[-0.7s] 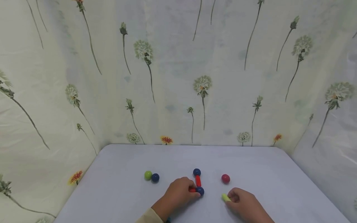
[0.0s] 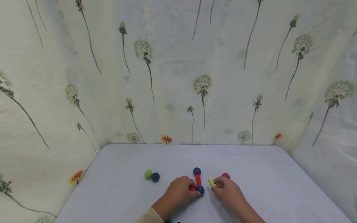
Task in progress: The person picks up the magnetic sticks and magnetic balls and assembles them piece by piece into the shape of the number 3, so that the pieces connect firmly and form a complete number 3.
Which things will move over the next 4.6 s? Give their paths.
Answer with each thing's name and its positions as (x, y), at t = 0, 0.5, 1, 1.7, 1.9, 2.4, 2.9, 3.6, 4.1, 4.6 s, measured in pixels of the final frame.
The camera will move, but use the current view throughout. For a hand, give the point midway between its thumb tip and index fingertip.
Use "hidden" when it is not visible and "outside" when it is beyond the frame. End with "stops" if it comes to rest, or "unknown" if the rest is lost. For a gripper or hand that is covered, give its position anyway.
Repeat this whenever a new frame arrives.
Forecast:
yellow-green magnetic stick: (212, 183) (206, 172) (203, 165) (198, 160) (198, 160) (199, 162) (197, 164) stops
right hand: (218, 184) (212, 171) (210, 164) (205, 159) (204, 160) (206, 161) (205, 162) (206, 163) stops

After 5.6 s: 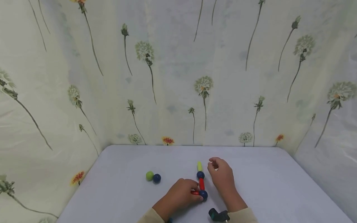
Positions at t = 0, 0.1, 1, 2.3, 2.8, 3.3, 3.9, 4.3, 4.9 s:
red magnetic ball: hidden hidden hidden (227, 178) (227, 178) (221, 176) (211, 166) (203, 159) (200, 158)
right hand: (216, 159) (218, 160) (229, 171) (230, 176) (230, 176) (224, 174) (216, 164) (209, 157) (206, 156)

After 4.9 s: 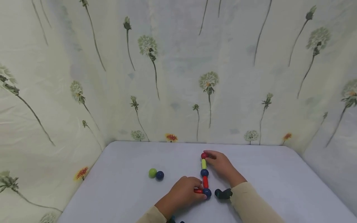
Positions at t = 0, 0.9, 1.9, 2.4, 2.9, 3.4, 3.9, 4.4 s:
pink magnetic stick: hidden hidden hidden hidden (164, 207) (165, 204) (172, 193) (179, 174)
left hand: (211, 192) (211, 190) (179, 200) (175, 205) (174, 205) (176, 203) (180, 192) (186, 174)

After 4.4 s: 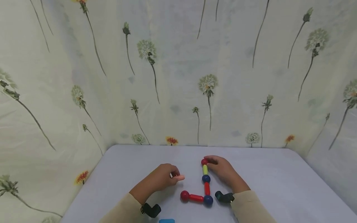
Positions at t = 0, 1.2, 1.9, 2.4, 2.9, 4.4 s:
pink magnetic stick: (179, 178) (194, 165) stops
left hand: (187, 178) (201, 165) (201, 165) (202, 164) (201, 166) (163, 172)

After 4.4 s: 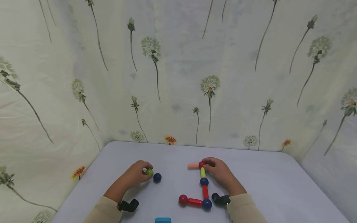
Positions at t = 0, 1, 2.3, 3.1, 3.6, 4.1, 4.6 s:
green magnetic ball: (150, 173) (152, 170) (168, 166) (182, 168) (185, 167) stops
left hand: (160, 171) (162, 169) (177, 165) (190, 167) (193, 166) (192, 165) (192, 163)

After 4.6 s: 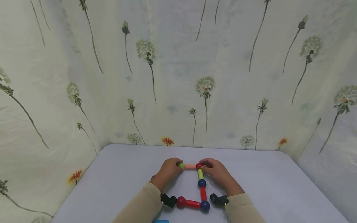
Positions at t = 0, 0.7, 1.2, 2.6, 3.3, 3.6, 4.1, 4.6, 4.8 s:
left hand: (190, 164) (190, 164) (190, 163) (188, 194) (172, 212) (170, 216) stops
right hand: (206, 164) (212, 171) (209, 180) stops

